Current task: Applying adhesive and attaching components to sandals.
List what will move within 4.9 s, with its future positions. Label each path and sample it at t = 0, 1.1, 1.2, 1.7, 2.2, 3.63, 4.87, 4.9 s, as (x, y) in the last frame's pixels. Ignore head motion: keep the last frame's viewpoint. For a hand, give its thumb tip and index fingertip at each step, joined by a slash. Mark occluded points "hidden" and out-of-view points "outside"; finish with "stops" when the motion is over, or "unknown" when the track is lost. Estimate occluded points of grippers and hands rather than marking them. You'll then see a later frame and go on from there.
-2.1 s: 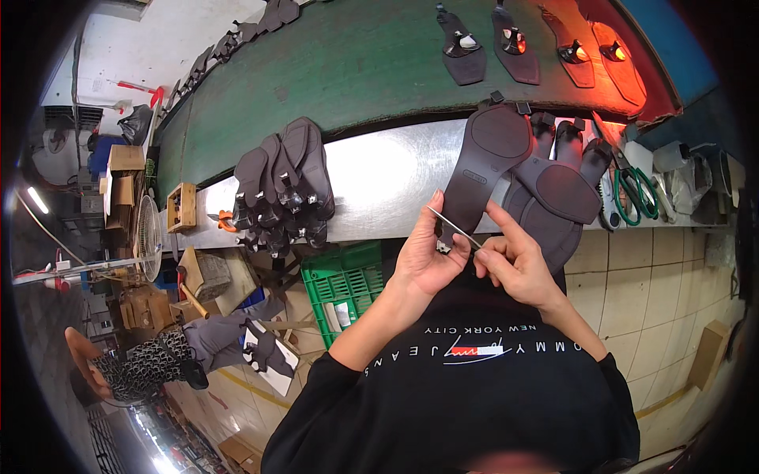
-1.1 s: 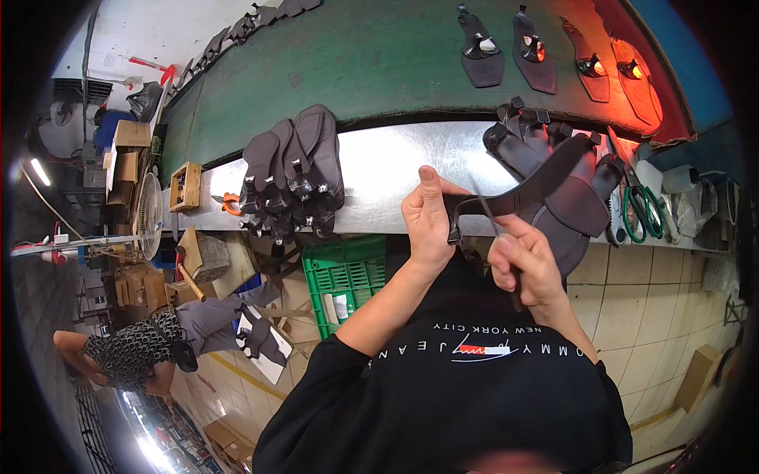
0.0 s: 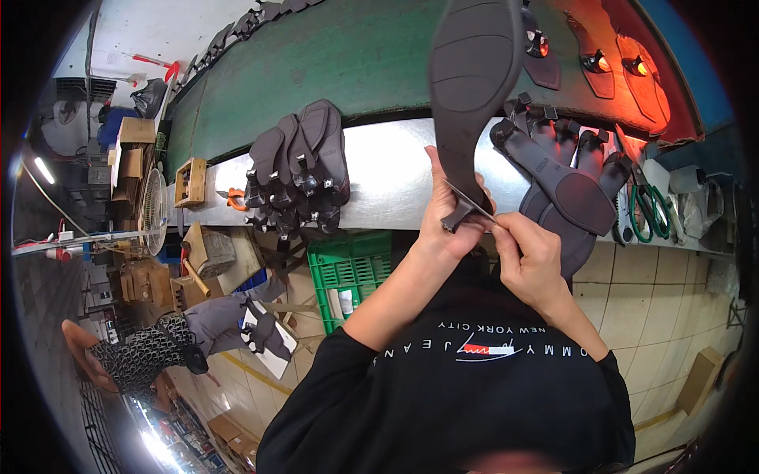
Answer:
thin metal tool with wooden handle: (484, 214) (476, 212) (478, 223) (541, 151) (567, 148) hidden (568, 162) (568, 162)
dark sandal sole with heel attached: (467, 107) (498, 144) (501, 144) (258, 152) (277, 149) stops
dark sandal sole: (483, 53) (483, 53) (483, 53) (483, 53) (483, 53) (546, 176) (512, 234) (512, 234)
black sandal heel: (482, 42) (482, 42) (482, 42) (482, 42) (482, 42) (506, 178) (471, 209) (471, 209)
left hand: (410, 153)/(467, 174) (470, 164)/(492, 181) (475, 169)/(492, 186) (235, 168)/(239, 158) (215, 182)/(215, 183) (496, 181)/(501, 158) (466, 222)/(469, 191) (466, 222)/(469, 191)
right hand: (498, 227)/(500, 227) (476, 223)/(472, 193) (478, 222)/(472, 200) (543, 177)/(528, 151) (576, 171)/(569, 151) (586, 168)/(557, 120) (525, 256)/(524, 218) (526, 257)/(524, 218)

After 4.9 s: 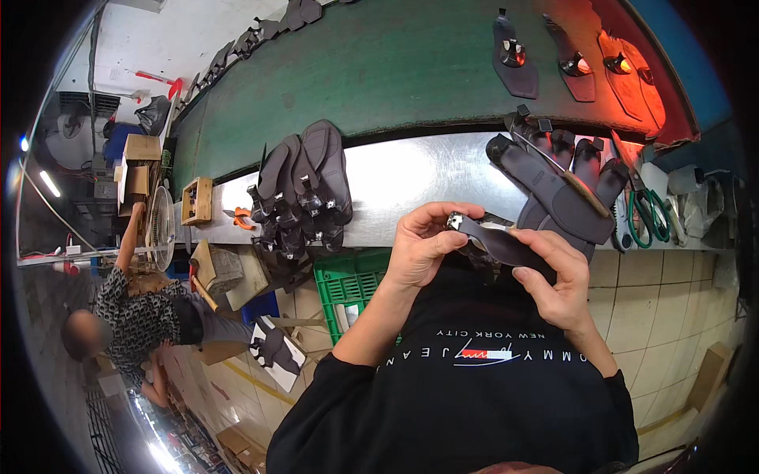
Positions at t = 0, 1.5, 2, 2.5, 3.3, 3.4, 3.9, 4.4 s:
dark sandal sole: (510, 248) (504, 252) (503, 248) (507, 254) (498, 259) (496, 261) (491, 259) (489, 262)
black sandal heel: (467, 228) (479, 243) (483, 231) (483, 232) (473, 248) (469, 251) (460, 253) (460, 255)
left hand: (463, 240)/(465, 209) (463, 255)/(481, 226) (466, 244)/(484, 210) (474, 244)/(487, 211) (466, 240)/(485, 222) (469, 245)/(487, 230) (477, 248)/(482, 242) (483, 249)/(479, 250)
right hand: (522, 271)/(519, 235) (515, 265)/(510, 230) (515, 259)/(510, 250) (507, 280)/(504, 261) (509, 264)/(518, 252) (507, 264)/(520, 258) (499, 266)/(509, 251) (498, 262)/(504, 257)

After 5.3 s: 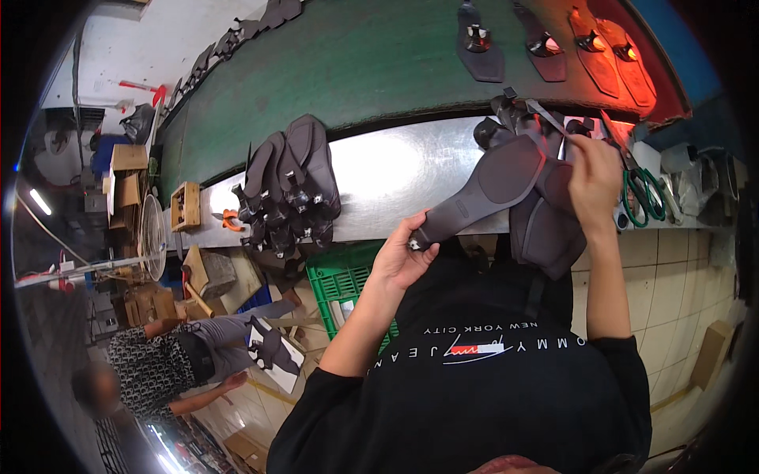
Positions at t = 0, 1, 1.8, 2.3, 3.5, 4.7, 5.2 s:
thin metal tool with wooden handle: (560, 129) (512, 234) (485, 236) (449, 280) (505, 228) (553, 127) (538, 145)
dark sandal sole: (486, 192) (496, 176) (499, 179) (502, 169) (454, 153) (212, 199) (243, 182)
black sandal heel: (422, 238) (448, 232) (430, 226) (431, 213) (452, 208) (220, 223) hidden
left hand: (419, 215)/(429, 211) (430, 185)/(452, 198) (370, 183)/(438, 209) (368, 163)/(433, 193) (423, 158)/(465, 174) (207, 213)/(213, 205) (211, 176)/(207, 169)
right hand: (579, 149)/(577, 139) (514, 237)/(488, 215) (498, 243)/(487, 238) (472, 274)/(467, 270) (480, 241)/(472, 204) (563, 150)/(549, 132) (555, 153)/(547, 141)

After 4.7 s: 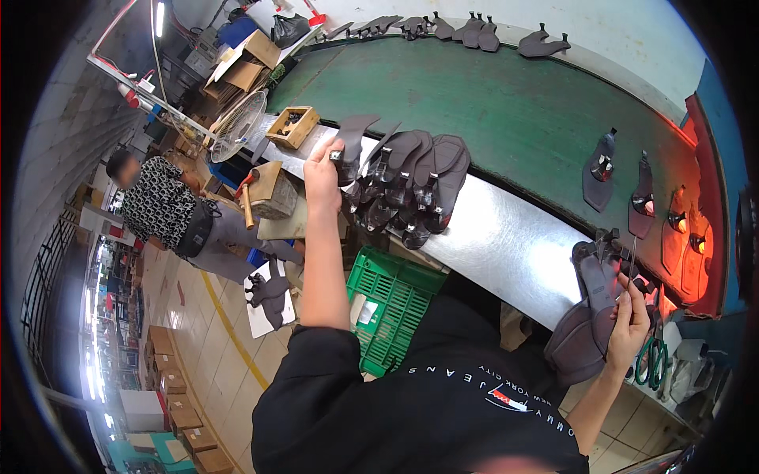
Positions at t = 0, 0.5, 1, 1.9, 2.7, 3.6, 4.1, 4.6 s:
thin metal tool with wooden handle: (630, 275) (612, 281) (618, 282) (625, 287) stops
dark sandal sole: (352, 140) (375, 147) (375, 147) hidden hidden hidden hidden hidden
dark sandal sole: (599, 178) (599, 178) (595, 172) (595, 330) (557, 326) (555, 333) (556, 328) (551, 335)
black sandal heel: (601, 168) (601, 168) (602, 163) (545, 296) (536, 302) (538, 306) (536, 304) (527, 307)
left hand: (337, 147)/(345, 144) (373, 123)/(370, 115) (601, 172)/(596, 153) (532, 302)/(546, 283) (526, 310)/(539, 291) (521, 318)/(541, 298) (522, 314)/(538, 297) (510, 314)/(531, 299)
right hand: (627, 294)/(625, 277) (618, 294)/(619, 282) (621, 302)/(627, 288) (587, 330)/(610, 318) (547, 344)/(564, 317) (548, 344)/(563, 313) (539, 345)/(546, 316) (545, 351)/(565, 315)

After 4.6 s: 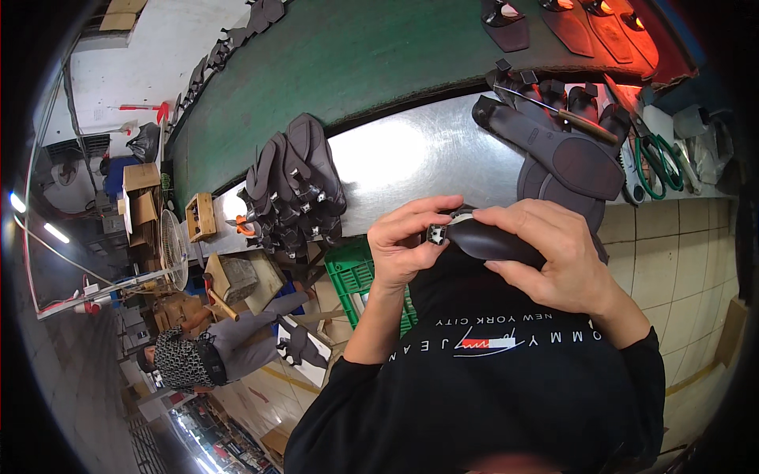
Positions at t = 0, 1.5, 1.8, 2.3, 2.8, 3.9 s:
dark sandal sole: (496, 241) (494, 217) (493, 221) (493, 220) (487, 231) (489, 233)
black sandal heel: (446, 231) (469, 208) (462, 205) (461, 204) (451, 226) (452, 236)
left hand: (443, 243)/(448, 215) (455, 225)/(468, 189) (459, 220)/(468, 188) (456, 217)/(463, 185) (446, 212)/(459, 183) (468, 226)/(469, 222)
right hand: (500, 261)/(487, 213) (496, 235)/(488, 225) (493, 249)/(485, 230) (488, 247)/(489, 228) (490, 239)/(496, 220) (490, 236)/(492, 223)

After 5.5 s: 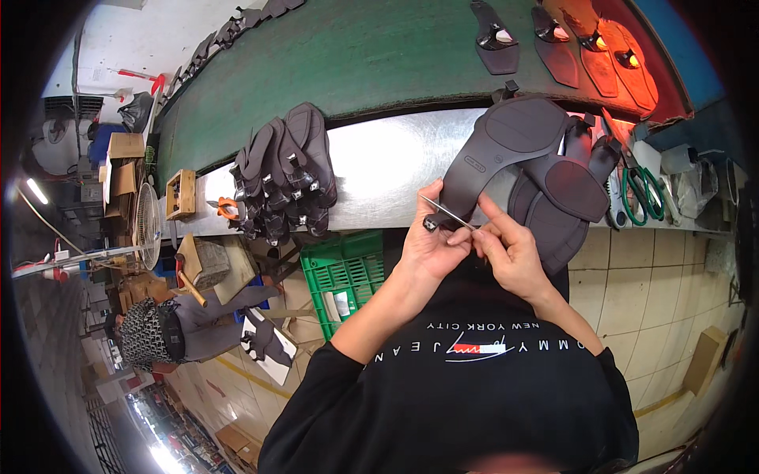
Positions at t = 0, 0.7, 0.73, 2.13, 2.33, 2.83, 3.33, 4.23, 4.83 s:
thin metal tool with wooden handle: (465, 224) (464, 232) (464, 230) (460, 212) (456, 214) (466, 200) (436, 236) (446, 238) (469, 229)
dark sandal sole: (492, 152) (498, 172) (497, 172) (494, 151) (487, 150) (445, 118) (428, 116) (390, 145) (306, 128)
black sandal heel: (440, 219) (439, 217) (439, 217) (430, 207) (430, 210) (433, 198) (416, 191) (381, 204) (302, 199)
left hand: (435, 179)/(450, 186) (401, 173)/(444, 190) (402, 174)/(445, 192) (398, 146)/(441, 166) (409, 146)/(442, 166) (396, 142)/(429, 164) (377, 133)/(409, 152) (355, 162)/(360, 162) (285, 183)/(279, 180)
right hand: (480, 234)/(475, 195) (473, 238)/(463, 205) (472, 238)/(462, 204) (476, 223)/(477, 224) (471, 228)/(474, 230) (478, 218)/(478, 220) (463, 247)/(461, 248) (413, 237)/(397, 174) (433, 225)/(425, 174)

